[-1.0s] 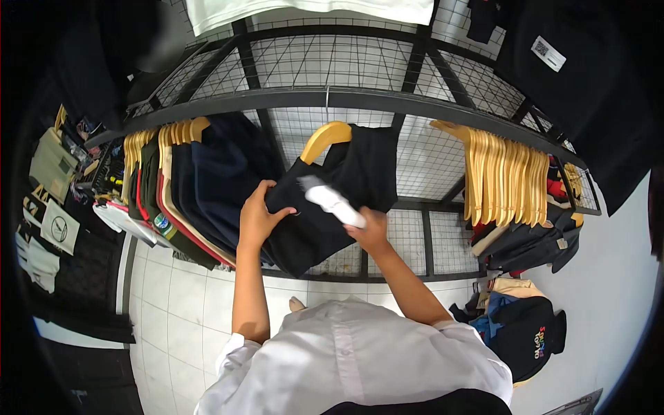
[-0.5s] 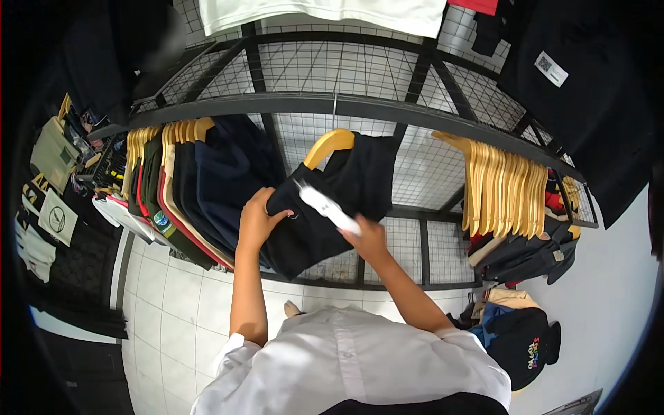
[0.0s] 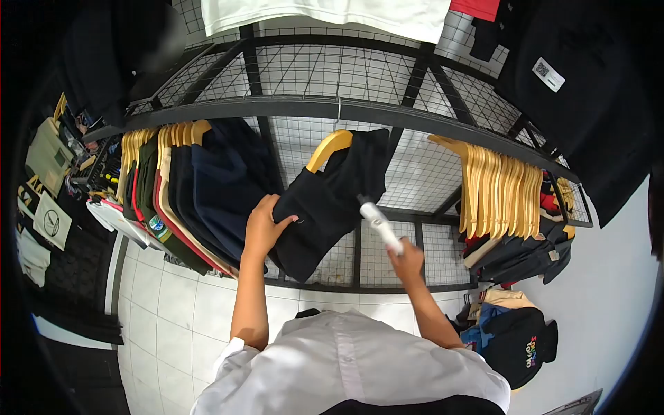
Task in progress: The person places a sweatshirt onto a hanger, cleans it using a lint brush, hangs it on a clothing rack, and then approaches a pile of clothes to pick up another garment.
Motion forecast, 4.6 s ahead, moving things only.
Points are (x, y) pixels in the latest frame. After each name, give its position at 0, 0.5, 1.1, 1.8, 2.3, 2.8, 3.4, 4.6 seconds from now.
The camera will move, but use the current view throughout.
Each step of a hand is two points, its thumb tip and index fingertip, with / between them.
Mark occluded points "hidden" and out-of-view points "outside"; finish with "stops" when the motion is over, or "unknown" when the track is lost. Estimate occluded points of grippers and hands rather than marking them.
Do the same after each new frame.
black Athletic sweatshirt: (327, 205) (332, 205) (330, 215) (317, 213) (323, 233) (321, 272) (300, 218) (210, 181)
white lint brush: (380, 226) (372, 72) (363, 80) (377, 83) stops
wooden hanger: (330, 145) (336, 148) (338, 151) (355, 147) (338, 171) (322, 222) (317, 155) (207, 144)
left hand: (295, 218)/(282, 204) (303, 228)/(292, 212) (320, 251)/(309, 229) (320, 270)/(325, 243) (270, 201)/(260, 177) (298, 182)/(316, 193) (206, 210)/(210, 201) (195, 203)/(190, 180)
right hand: (386, 245)/(398, 247) (404, 99)/(410, 92) (385, 92)/(395, 83) (362, 194)/(373, 181) (361, 215)/(367, 199) (358, 255)/(358, 235) (324, 196)/(331, 187) (197, 157)/(212, 149)

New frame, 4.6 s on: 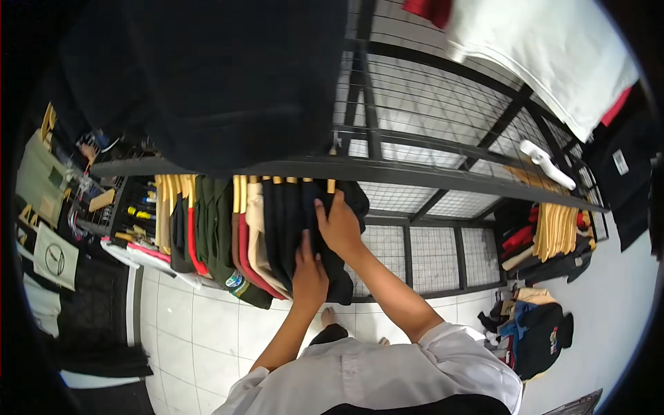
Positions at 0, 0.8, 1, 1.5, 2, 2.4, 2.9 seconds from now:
black Athletic sweatshirt: (340, 233) (447, 301) (447, 301) hidden hidden hidden hidden
left hand: (322, 263)/(310, 234) (525, 363)/(543, 350) (534, 372)/(550, 361) (562, 343)/(573, 333) (568, 336)/(574, 328) (565, 345)/(569, 338) (559, 317)/(563, 311)
right hand: (319, 203)/(337, 191) (537, 372)/(555, 374) (535, 388)/(551, 390) (564, 360)/(571, 367) (558, 366)/(562, 372) (560, 362)/(564, 364) (560, 350)/(563, 352)

